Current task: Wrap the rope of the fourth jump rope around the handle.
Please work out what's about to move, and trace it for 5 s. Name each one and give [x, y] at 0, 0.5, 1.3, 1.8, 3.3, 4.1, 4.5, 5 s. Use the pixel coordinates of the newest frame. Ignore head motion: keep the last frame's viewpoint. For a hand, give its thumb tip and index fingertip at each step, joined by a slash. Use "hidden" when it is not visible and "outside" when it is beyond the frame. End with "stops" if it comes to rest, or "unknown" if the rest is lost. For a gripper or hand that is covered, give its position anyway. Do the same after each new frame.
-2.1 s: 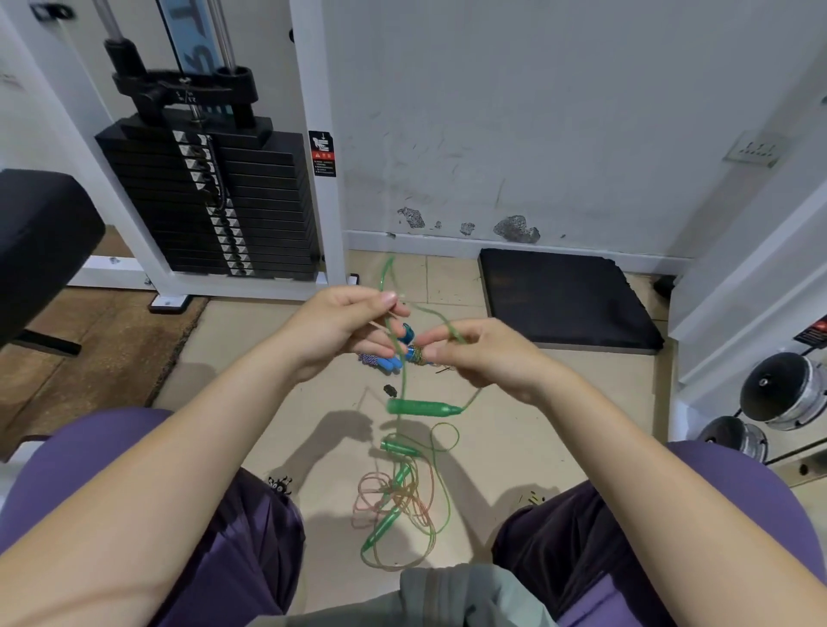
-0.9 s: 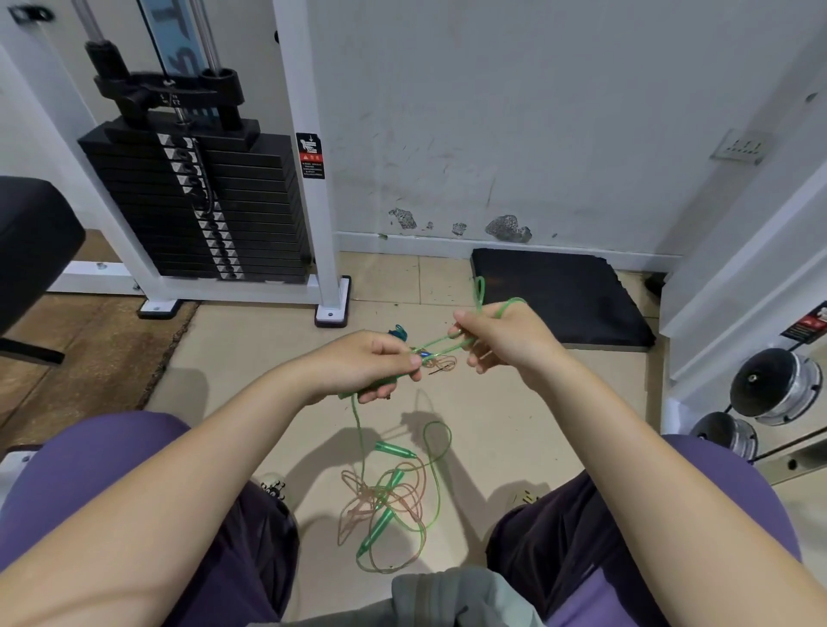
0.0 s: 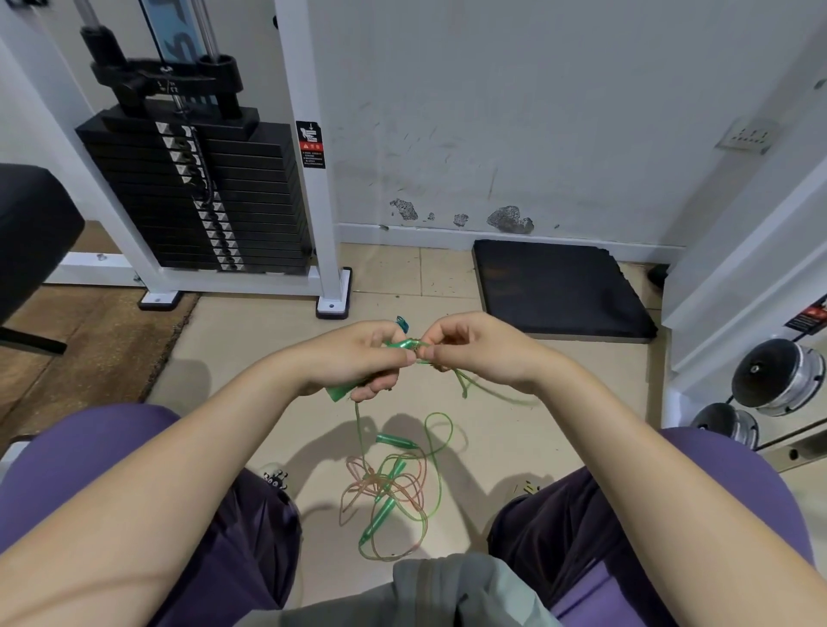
green jump rope with green handles: [394, 362] [387, 351] [376, 319] [370, 321] [383, 325] [381, 328] [383, 327] [378, 343]
red jump rope with green handles: [385, 489] [385, 489] [385, 489] [385, 489] [385, 489] [354, 471] [357, 465] [369, 462]
left hand: [414, 356]/[406, 365] [405, 343]/[405, 351] [401, 319]/[396, 331] [377, 322]/[369, 331] [419, 314]/[413, 327] [410, 320]/[411, 330] [415, 326]/[412, 330] [394, 345]/[390, 357]
right hand: [422, 353]/[420, 358] [444, 311]/[453, 316] [433, 315]/[445, 277] [475, 284]/[479, 280] [413, 330]/[423, 307] [422, 312]/[434, 306] [412, 333]/[422, 304] [449, 293]/[459, 284]

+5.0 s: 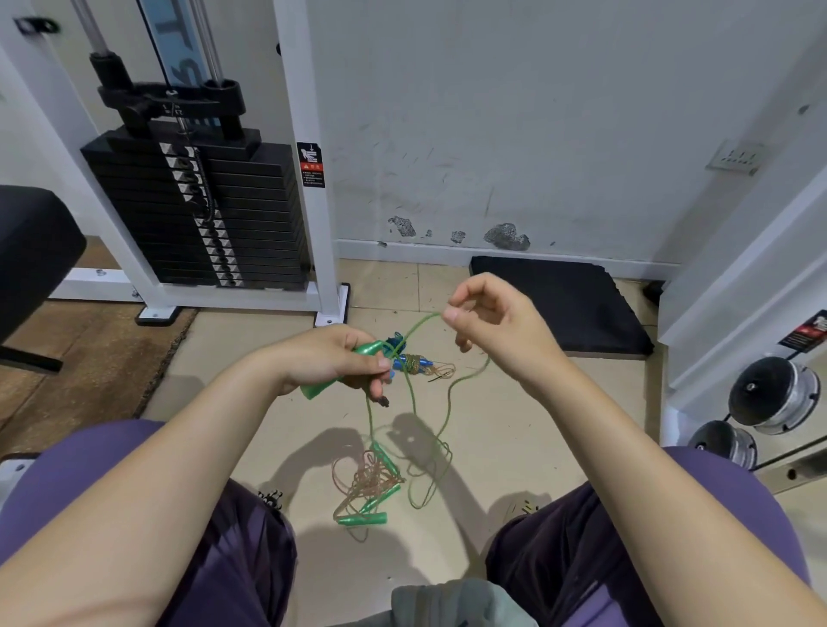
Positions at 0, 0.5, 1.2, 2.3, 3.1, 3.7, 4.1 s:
green jump rope with green handles: [375, 362] [378, 354] [373, 349] [369, 352] [383, 370] [377, 388] [383, 387]
red jump rope with green handles: [364, 485] [359, 481] [355, 459] [373, 416] [388, 357] [379, 369] [395, 380]
left hand: [391, 364]/[386, 377] [399, 347]/[403, 358] [397, 343]/[396, 355] [405, 355]/[403, 356] [373, 316]/[362, 326] [324, 271]/[326, 295] [367, 308]/[347, 321]
right hand: [446, 313]/[455, 305] [423, 327]/[427, 332] [415, 332]/[425, 331] [412, 354]/[424, 354] [508, 283]/[502, 285] [427, 341]/[445, 338] [437, 334]/[433, 343]

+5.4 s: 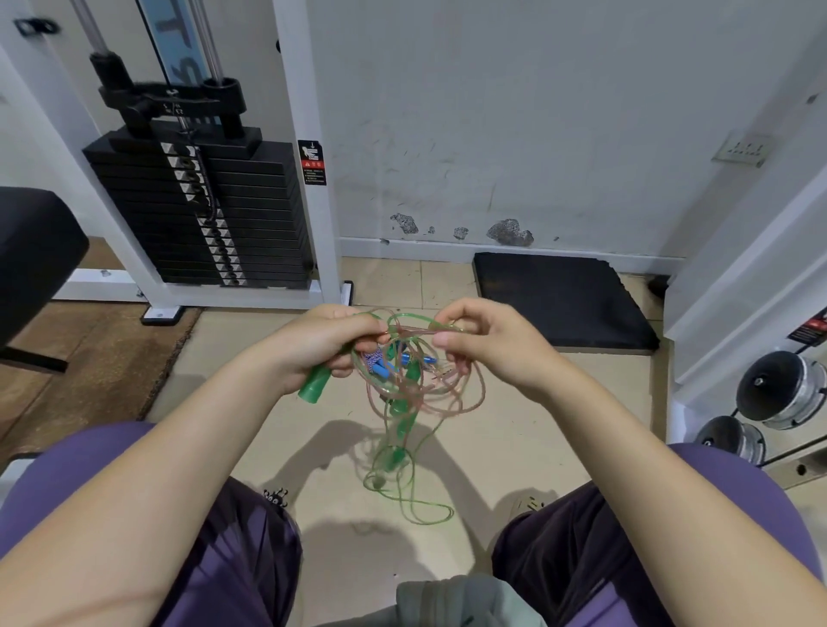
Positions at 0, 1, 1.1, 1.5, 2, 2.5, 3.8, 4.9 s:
green jump rope with green handles: [394, 394] [389, 395] [388, 382] [372, 361] [374, 369] [364, 360] [361, 370] [352, 392]
red jump rope with green handles: [424, 375] [421, 385] [406, 372] [408, 354] [423, 365] [422, 365] [385, 386] [382, 391]
left hand: [389, 327]/[380, 346] [402, 328]/[404, 348] [393, 322]/[394, 333] [372, 309]/[363, 327] [382, 322]/[378, 332] [375, 316]/[383, 311] [398, 334]/[394, 330] [377, 326]/[367, 335]
right hand: [434, 343]/[438, 333] [412, 354]/[423, 356] [427, 344]/[424, 348] [469, 308]/[466, 309] [472, 322]/[467, 307] [441, 326]/[435, 328] [440, 325]/[427, 303] [436, 353]/[442, 356]

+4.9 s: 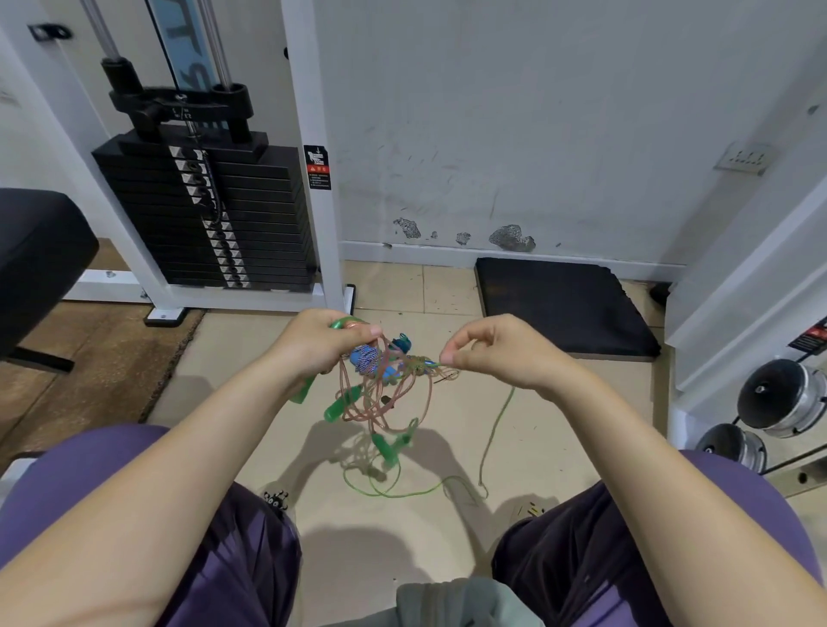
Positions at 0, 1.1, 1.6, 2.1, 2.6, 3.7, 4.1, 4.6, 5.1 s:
green jump rope with green handles: [355, 394] [387, 377] [378, 382] [316, 364] [330, 391] [357, 379] [381, 393] [327, 380] [366, 405]
red jump rope with green handles: [385, 394] [403, 395] [410, 410] [375, 370] [410, 396] [383, 386] [384, 389] [428, 425] [392, 423]
left hand: [381, 329]/[371, 339] [370, 331]/[365, 342] [410, 363]/[415, 343] [344, 319]/[340, 330] [340, 300]/[340, 308] [367, 313]/[363, 330] [339, 313]/[334, 330] [356, 299]/[335, 337] [399, 366]/[396, 375]
right hand: [438, 357]/[445, 360] [448, 368]/[459, 372] [432, 349]/[428, 351] [476, 339]/[479, 346] [451, 348]/[478, 348] [463, 353]/[463, 348] [455, 339]/[454, 345] [419, 381]/[431, 382] [442, 340]/[434, 348]

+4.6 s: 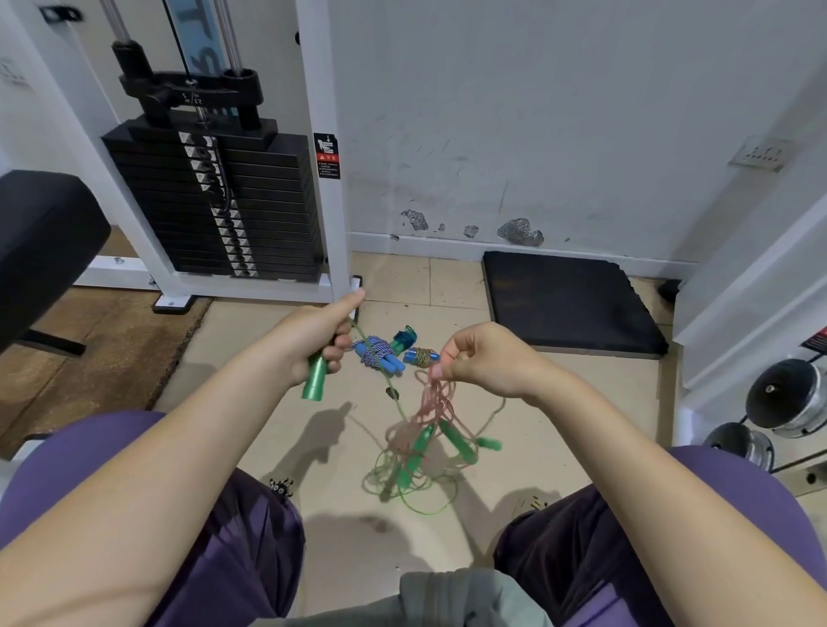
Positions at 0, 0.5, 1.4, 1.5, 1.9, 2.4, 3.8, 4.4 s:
green jump rope with green handles: [336, 368] [375, 394] [415, 373] [412, 373] [400, 387] [388, 376] [395, 371] [400, 372]
red jump rope with green handles: [437, 416] [401, 414] [426, 373] [425, 377] [426, 422] [397, 409] [346, 497] [346, 497]
left hand: [366, 288]/[345, 326] [408, 357]/[405, 365] [388, 374]/[378, 362] [385, 370]/[373, 355] [424, 391]/[432, 375] [422, 349]/[414, 349] [428, 369]/[437, 335] [421, 391]/[420, 387]
right hand: [428, 372]/[440, 373] [453, 331]/[444, 339] [491, 289]/[481, 295] [489, 289]/[478, 292] [448, 302]/[442, 313] [430, 366]/[440, 360] [425, 340]/[431, 343] [432, 346]/[431, 350]

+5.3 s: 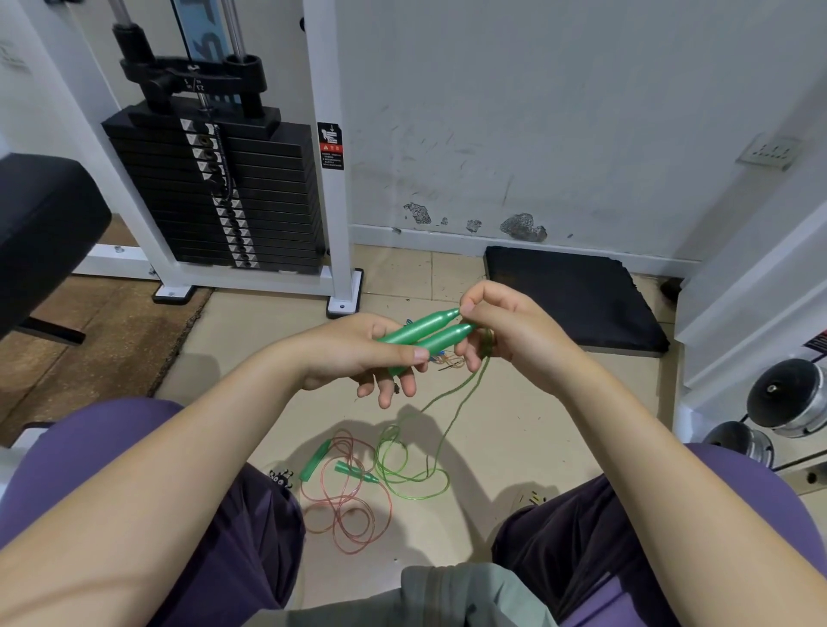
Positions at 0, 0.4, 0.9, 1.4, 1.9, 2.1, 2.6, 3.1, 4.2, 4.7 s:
green jump rope with green handles: [424, 339] [360, 259] [433, 372] [443, 364] [444, 357] [436, 333] [398, 297] [446, 364] [425, 279] [461, 358]
left hand: [428, 354]/[421, 369] [368, 264]/[369, 281] [447, 383]/[417, 393] [441, 359]/[435, 369] [445, 349]/[436, 365] [433, 320]/[432, 345] [392, 286]/[376, 310] [450, 361]/[430, 376] [403, 275]/[409, 295] [442, 351]/[434, 364]
right hand: [462, 312]/[464, 318] [478, 309]/[488, 305] [429, 343]/[428, 344] [438, 321]/[443, 335] [438, 314]/[439, 323] [445, 298]/[455, 308] [421, 337]/[428, 351] [437, 312]/[455, 333] [427, 327]/[418, 311] [461, 284]/[465, 308]

